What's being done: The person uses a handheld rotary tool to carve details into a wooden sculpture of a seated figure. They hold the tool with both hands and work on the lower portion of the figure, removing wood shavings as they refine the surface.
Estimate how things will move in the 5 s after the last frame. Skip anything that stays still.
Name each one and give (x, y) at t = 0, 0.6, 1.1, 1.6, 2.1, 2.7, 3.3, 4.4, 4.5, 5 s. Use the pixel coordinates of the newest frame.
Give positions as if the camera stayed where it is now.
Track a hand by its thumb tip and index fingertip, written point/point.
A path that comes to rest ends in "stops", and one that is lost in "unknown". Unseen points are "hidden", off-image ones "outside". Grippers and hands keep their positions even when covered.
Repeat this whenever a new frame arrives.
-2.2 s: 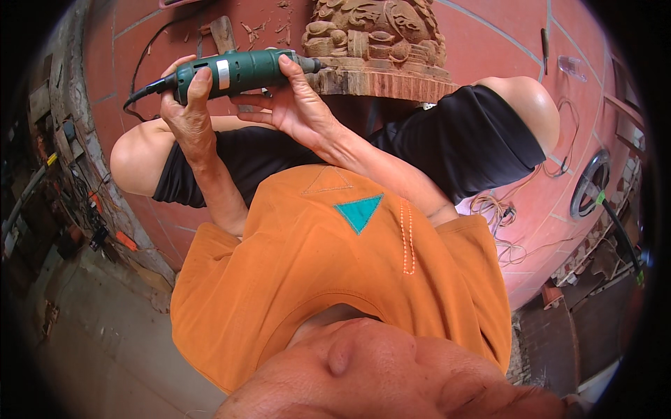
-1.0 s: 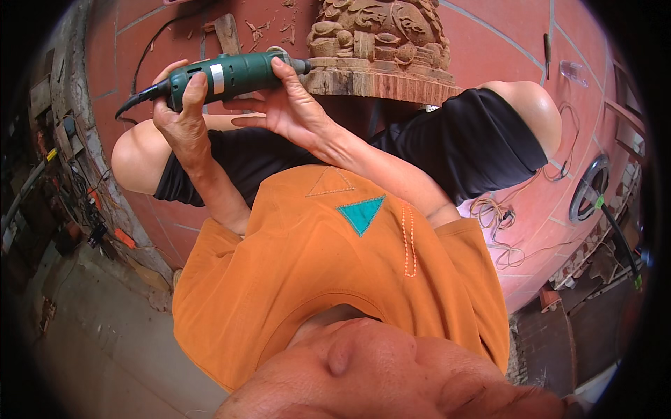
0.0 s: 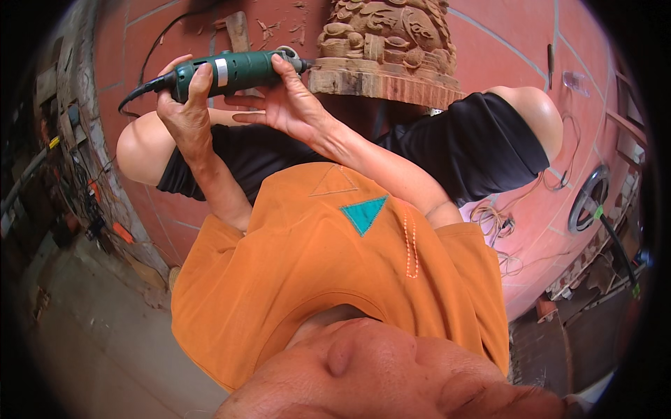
green corded rotary tool: (237, 71) (240, 71) (239, 72) (236, 73) (238, 72) (242, 72) (253, 67) stops
left hand: (207, 64)/(190, 57) (211, 63)/(193, 60) (212, 64)/(193, 59) (206, 64)/(188, 60) (207, 65)/(189, 59) (205, 65)/(192, 56) (220, 58)/(205, 50) (220, 59)/(206, 49) (219, 60)/(203, 50) (225, 59)/(207, 49)
right hand: (281, 57)/(243, 69) (278, 54)/(244, 68) (282, 51)/(243, 68) (281, 55)/(242, 66) (283, 53)/(243, 67) (288, 55)/(249, 65) (300, 51)/(266, 61) stops

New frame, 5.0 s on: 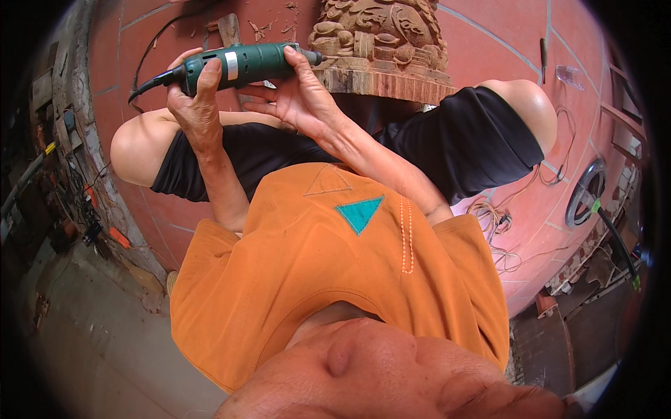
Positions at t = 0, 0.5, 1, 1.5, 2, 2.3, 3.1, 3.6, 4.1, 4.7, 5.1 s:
green corded rotary tool: (248, 64) (248, 67) (249, 66) (247, 65) (250, 64) (261, 56) (283, 50) (270, 57) (252, 62) (273, 54) (303, 46)
left hand: (217, 59)/(200, 50) (214, 60)/(201, 52) (216, 59)/(201, 51) (214, 61)/(201, 52) (212, 58)/(201, 47) (223, 47)/(213, 37) (248, 36)/(237, 27) (233, 45)/(223, 36) (218, 53)/(205, 46) (235, 45)/(224, 31) (272, 29)/(260, 14)

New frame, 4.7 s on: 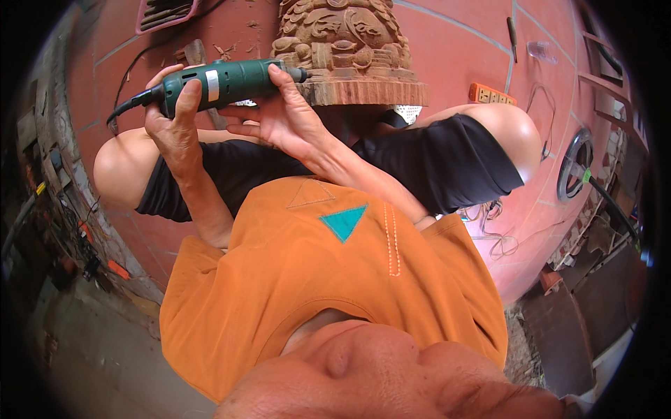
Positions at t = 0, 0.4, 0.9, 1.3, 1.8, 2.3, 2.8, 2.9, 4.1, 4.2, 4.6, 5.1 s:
green corded rotary tool: (230, 82) (257, 69) (278, 62) (278, 63) (268, 67) (254, 73) (247, 80) (247, 80) (270, 61) (270, 61) (261, 66) (249, 73)
left hand: (192, 81)/(181, 67) (223, 59)/(212, 45) (249, 48)/(231, 34) (252, 52)/(231, 36) (237, 55)/(222, 41) (221, 62)/(208, 49) (214, 71)/(200, 60) (213, 71)/(199, 59) (242, 52)/(222, 38) (242, 53)/(220, 38) (230, 60)/(215, 45) (215, 71)/(198, 56)
right hand: (279, 64)/(240, 74) (311, 59)/(270, 60) (328, 56)/(284, 53) (328, 56)/(285, 55) (319, 58)/(275, 59) (306, 60)/(262, 66) (298, 64)/(251, 75) (298, 63)/(251, 75) (320, 51)/(277, 49) (318, 52)/(275, 50) (312, 54)/(267, 56) (300, 57)/(254, 63)

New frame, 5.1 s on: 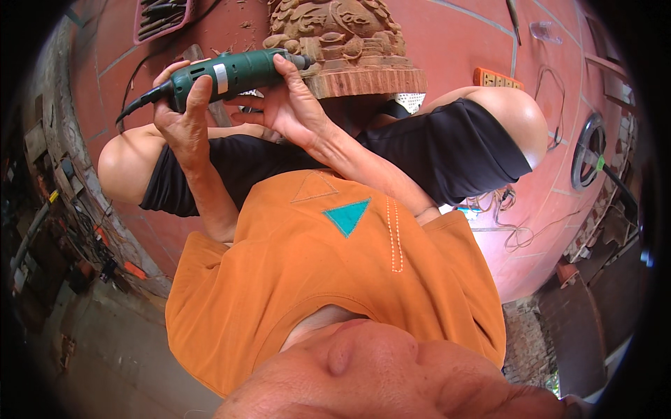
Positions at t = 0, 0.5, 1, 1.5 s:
green corded rotary tool: (236, 73) (225, 86) (221, 93) (237, 77)
left hand: (202, 76)/(186, 63) (179, 89)/(174, 76) (173, 99)/(173, 85) (205, 142)/(185, 116)
right hand: (284, 53)/(243, 63) (259, 75)/(233, 79) (249, 87)/(231, 88) (267, 68)/(251, 66)

